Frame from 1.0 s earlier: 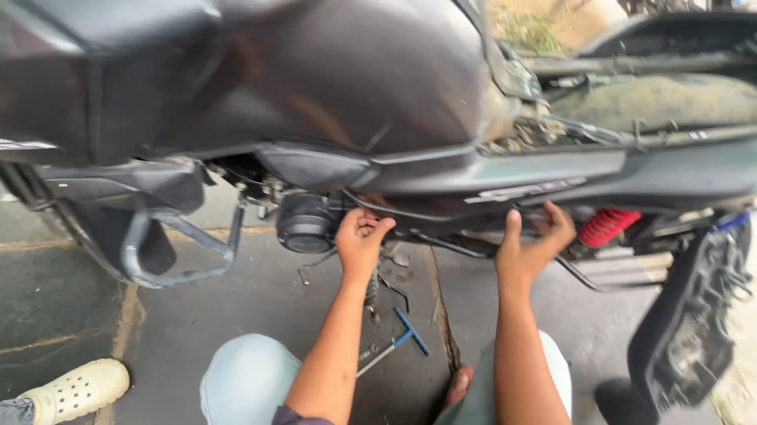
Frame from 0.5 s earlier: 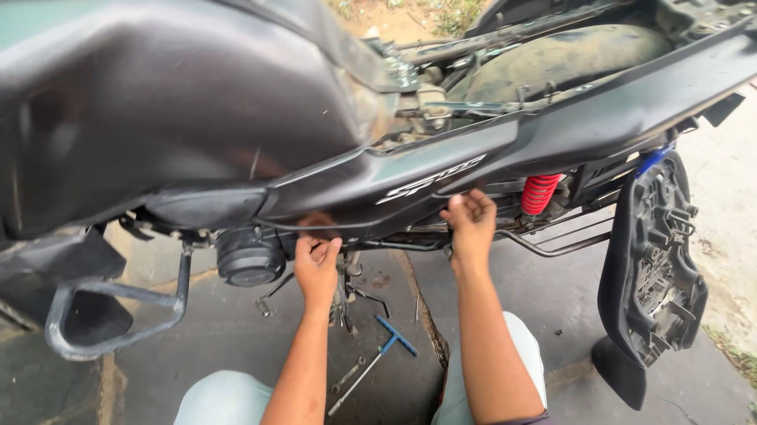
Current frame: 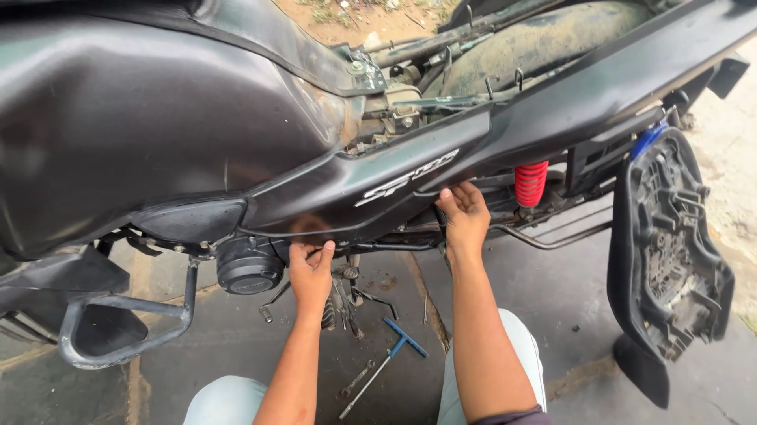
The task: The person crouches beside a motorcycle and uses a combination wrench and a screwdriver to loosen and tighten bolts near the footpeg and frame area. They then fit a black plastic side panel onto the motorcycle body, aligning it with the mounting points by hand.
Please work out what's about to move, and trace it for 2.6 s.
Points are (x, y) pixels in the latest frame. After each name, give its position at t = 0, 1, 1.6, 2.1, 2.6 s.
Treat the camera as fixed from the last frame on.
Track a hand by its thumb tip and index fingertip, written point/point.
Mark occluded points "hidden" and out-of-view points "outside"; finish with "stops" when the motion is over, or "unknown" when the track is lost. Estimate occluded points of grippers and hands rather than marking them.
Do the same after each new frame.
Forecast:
black plastic side panel: (369, 184) (364, 213) stops
left hand: (328, 245)/(309, 234) (343, 290)/(338, 284) (343, 286)/(337, 284) (308, 298)/(307, 304) (365, 390)/(361, 381)
right hand: (444, 191)/(454, 180) (582, 385)/(584, 380) (559, 336)/(563, 337) (548, 330)/(551, 329) unknown

